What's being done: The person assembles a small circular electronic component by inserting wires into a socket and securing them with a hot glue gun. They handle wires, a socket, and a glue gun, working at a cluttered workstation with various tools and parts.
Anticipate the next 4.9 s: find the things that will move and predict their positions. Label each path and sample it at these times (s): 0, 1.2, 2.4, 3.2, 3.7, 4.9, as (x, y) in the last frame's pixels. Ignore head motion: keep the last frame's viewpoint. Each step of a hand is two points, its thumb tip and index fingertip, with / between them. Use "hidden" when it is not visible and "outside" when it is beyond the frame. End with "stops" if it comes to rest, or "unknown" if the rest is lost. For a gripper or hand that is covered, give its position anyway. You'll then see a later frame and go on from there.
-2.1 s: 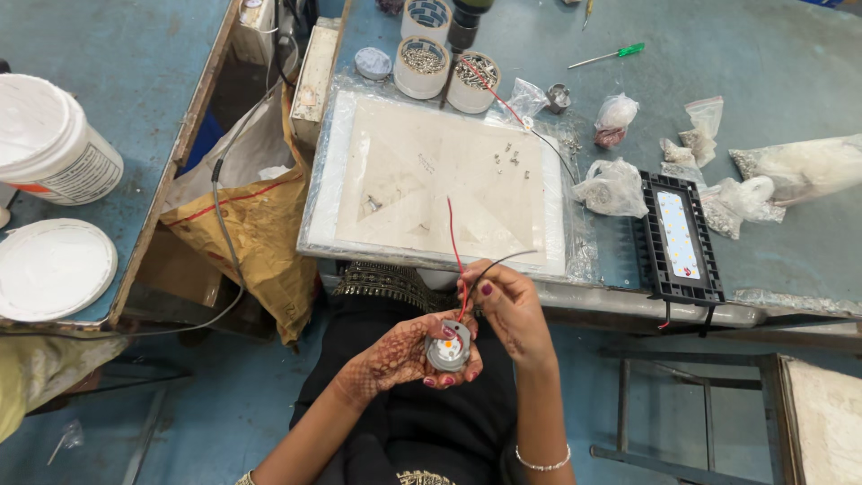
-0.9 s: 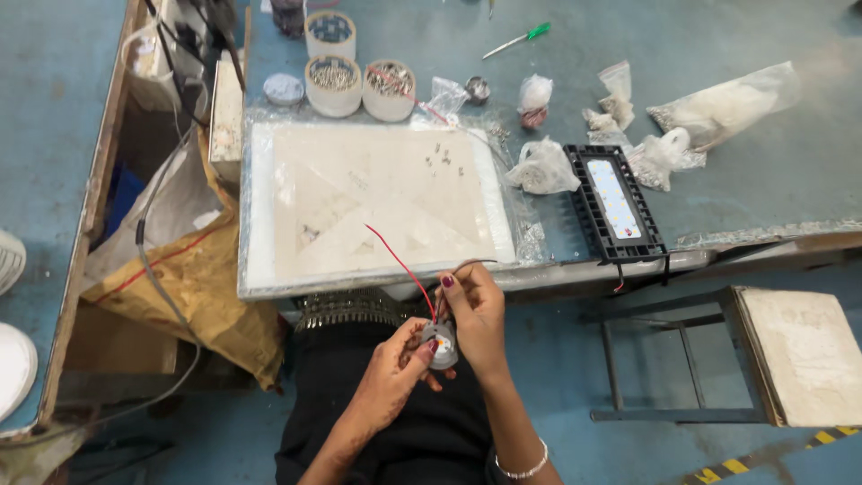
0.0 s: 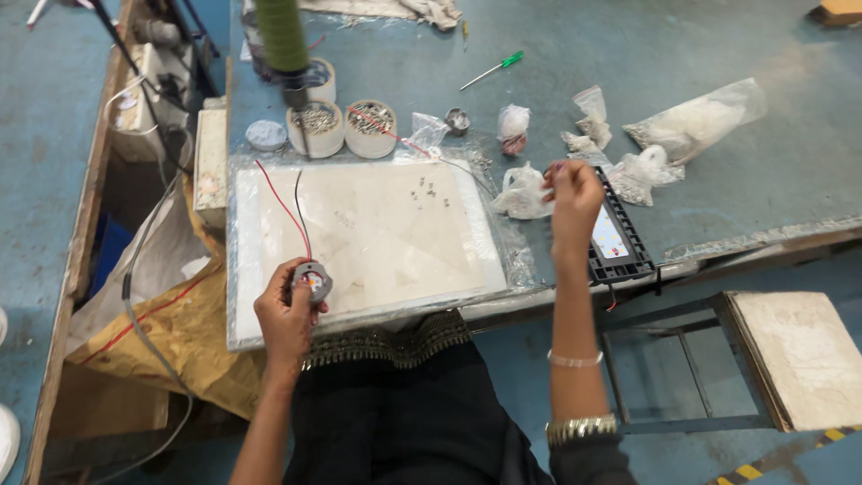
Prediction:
round metal LED housing with red and black wires: (311, 282) (323, 286) (328, 287) stops
thin plastic bag of small screws: (523, 193) (520, 210) stops
left hand: (306, 283)/(314, 267) (326, 280)/(315, 262) (330, 285)/(318, 266) (324, 277)/(318, 261) stops
right hand: (558, 169)/(549, 174) (494, 249)/(487, 210) (480, 58)/(476, 60) (338, 273)/(324, 249) (342, 270)/(333, 257) (342, 270)/(334, 256)

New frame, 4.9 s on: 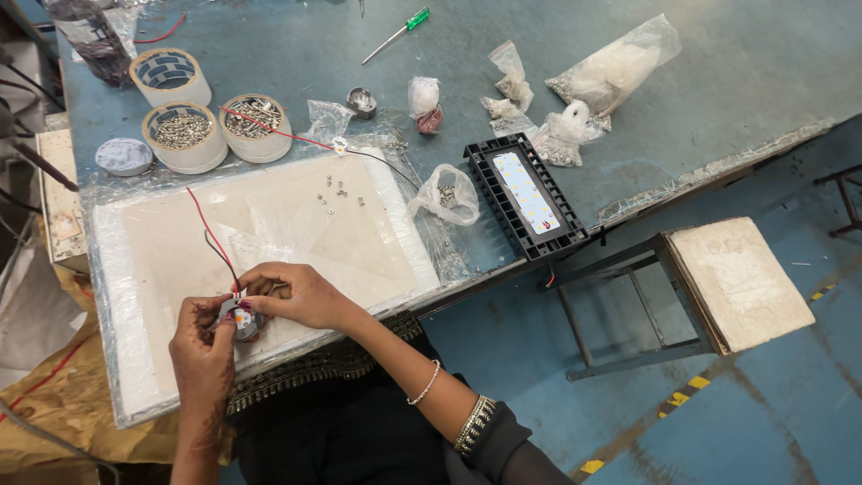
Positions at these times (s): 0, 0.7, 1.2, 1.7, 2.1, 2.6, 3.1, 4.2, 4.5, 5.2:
round metal LED housing with red and black wires: (240, 318) (224, 316) (230, 311) (212, 305) outside outside outside stops
LED chip with red and black wires: (339, 147) (339, 147) (339, 147) (339, 147) (339, 147) (339, 147) (339, 147) (351, 144) (314, 196) (370, 93)
left hand: (229, 315)/(227, 301) (214, 312)/(209, 297) (229, 309)/(226, 288) (234, 314)/(194, 283) outside outside outside (238, 304)/(237, 289) stops
right hand: (249, 304)/(239, 288) (247, 334)/(230, 290) (253, 331)/(240, 284) (256, 295)/(236, 262) (252, 288)/(239, 269) (274, 276)/(261, 273) (267, 281)/(254, 281) (343, 143)/(356, 141) (310, 198)/(321, 186) (380, 108)/(379, 103)

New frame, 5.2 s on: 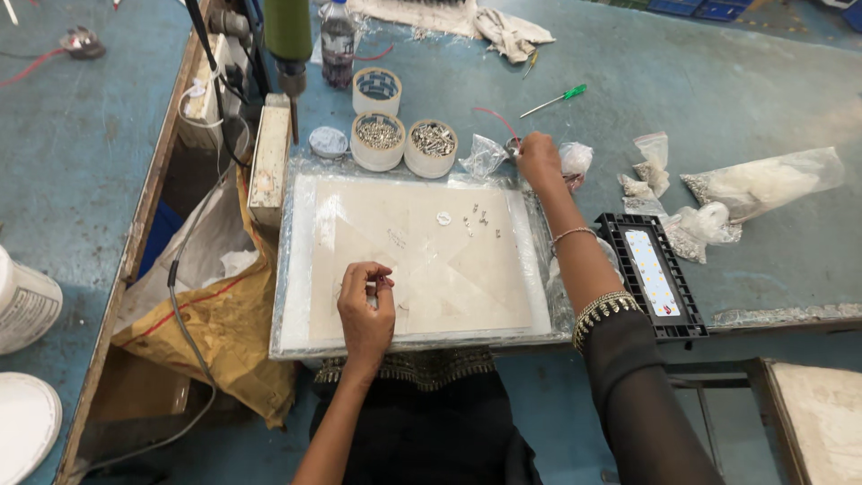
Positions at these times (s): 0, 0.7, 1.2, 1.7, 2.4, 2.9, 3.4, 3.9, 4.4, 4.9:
LED chip with red and black wires: (519, 141) (583, 70) (481, 281) (538, 320) (510, 276) (426, 296) (466, 374) (441, 394) (430, 396) (430, 393)
small white plastic LED holder ring: (443, 218) (443, 218) (443, 218) hidden hidden (373, 334) (464, 401) (447, 400) (435, 402) (436, 398)
empty round metal housing: (515, 145) (575, 88) (473, 285) (524, 317) (496, 273) (415, 288) stops
left hand: (382, 281)/(387, 274) (382, 283)/(386, 278) (411, 276)/(414, 253) (442, 244)/(442, 241) (440, 229)/(427, 227) (367, 327)/(372, 326) (453, 403)/(456, 388) (435, 399)/(438, 388) (418, 398)/(421, 385) (412, 392)/(424, 384)
right hand: (521, 155)/(521, 151) (581, 91)/(581, 83) (488, 301)/(487, 283) (531, 339)/(532, 322) (505, 296)/(507, 279) (430, 305)/(429, 294) (465, 388)/(459, 371) (444, 409)/(440, 384) (434, 414)/(434, 389) (437, 408)/(441, 391)

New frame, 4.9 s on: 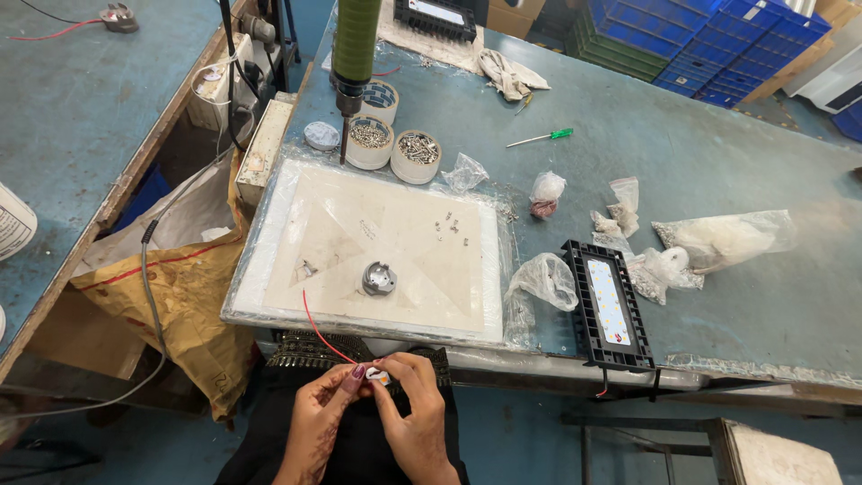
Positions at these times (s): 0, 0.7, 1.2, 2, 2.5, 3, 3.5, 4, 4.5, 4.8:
LED chip with red and black wires: (372, 372) (372, 367) (366, 360) (367, 349) (378, 348) (369, 352) (358, 348) (364, 349) (369, 356) (367, 389)
small white plastic LED holder ring: (376, 375) (405, 364) (397, 365) (505, 394) (380, 348) (374, 348) (359, 350) (360, 351) (365, 356) (364, 393)
left hand: (358, 374)/(372, 370) (351, 374)/(358, 359) (348, 364)/(350, 352) (348, 356)/(350, 343) (336, 368)/(330, 330) (342, 362)/(344, 352) (338, 357)/(342, 343) (343, 366)/(348, 353) (356, 362)/(357, 358) (349, 390)/(359, 383)
right hand: (375, 383)/(380, 366) (412, 370)/(414, 361) (401, 370)/(405, 364) (504, 379)/(504, 366) (395, 351)/(391, 342) (388, 349)/(385, 341) (375, 346)/(368, 336) (375, 346)/(369, 335) (383, 356)/(375, 350) (385, 389)/(381, 381)

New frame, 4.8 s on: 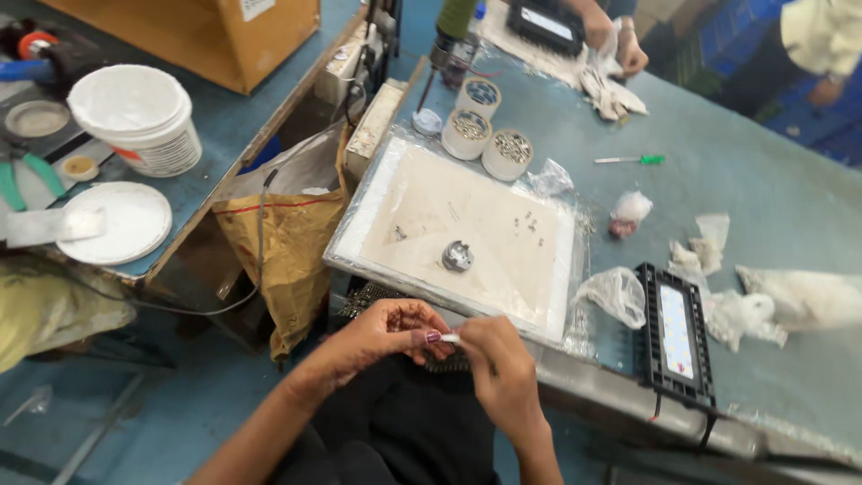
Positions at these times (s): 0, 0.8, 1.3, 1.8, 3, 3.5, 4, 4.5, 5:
LED chip with red and black wires: (448, 338) (458, 334) (436, 257) (424, 246) (424, 244) (423, 245) (420, 246) (425, 245) hidden
small white plastic LED holder ring: (450, 338) (458, 334) (436, 257) (424, 246) (424, 244) (423, 245) (420, 246) (425, 245) hidden
black rectangular LED floodlight: hidden hidden hidden hidden hidden (84, 259) (84, 259) (72, 248) (376, 233)
left hand: (433, 335)/(440, 333) (454, 336)/(456, 330) (427, 262)/(431, 258) (418, 248)/(420, 243) (419, 248)/(419, 244) (417, 247)/(418, 244) (419, 248)/(417, 243) (421, 249)/(420, 241) (408, 254)/(409, 248)
right hand: (465, 341)/(463, 333) (466, 343)/(467, 337) (441, 264)/(443, 260) (458, 149)/(463, 134) (434, 144)/(440, 129) (434, 147)/(443, 143) (378, 175)/(389, 171) (227, 187)/(213, 203) (531, 226)/(497, 214)

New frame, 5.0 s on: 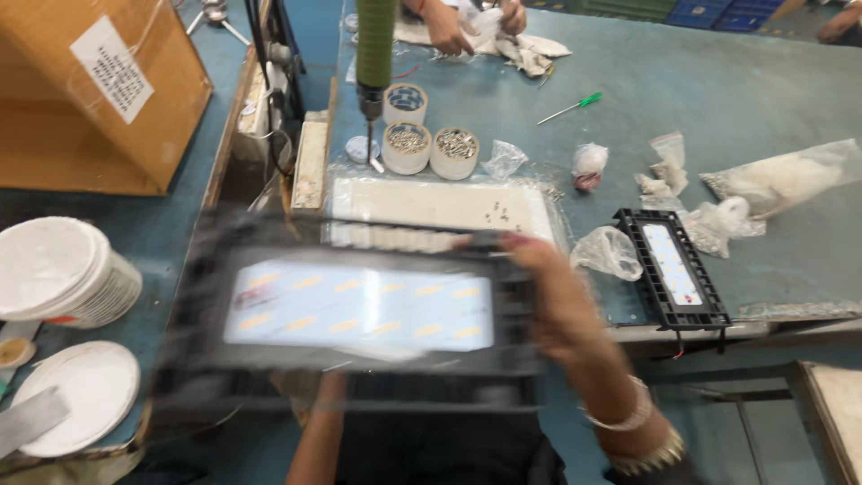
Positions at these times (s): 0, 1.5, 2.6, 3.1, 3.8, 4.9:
black rectangular LED floodlight: (357, 310) (518, 109) stops
right hand: (515, 258)/(475, 252) (461, 143)/(458, 138) (380, 140)/(380, 138) (381, 148)/(383, 149) (379, 150)/(386, 151) (376, 140)/(381, 139)

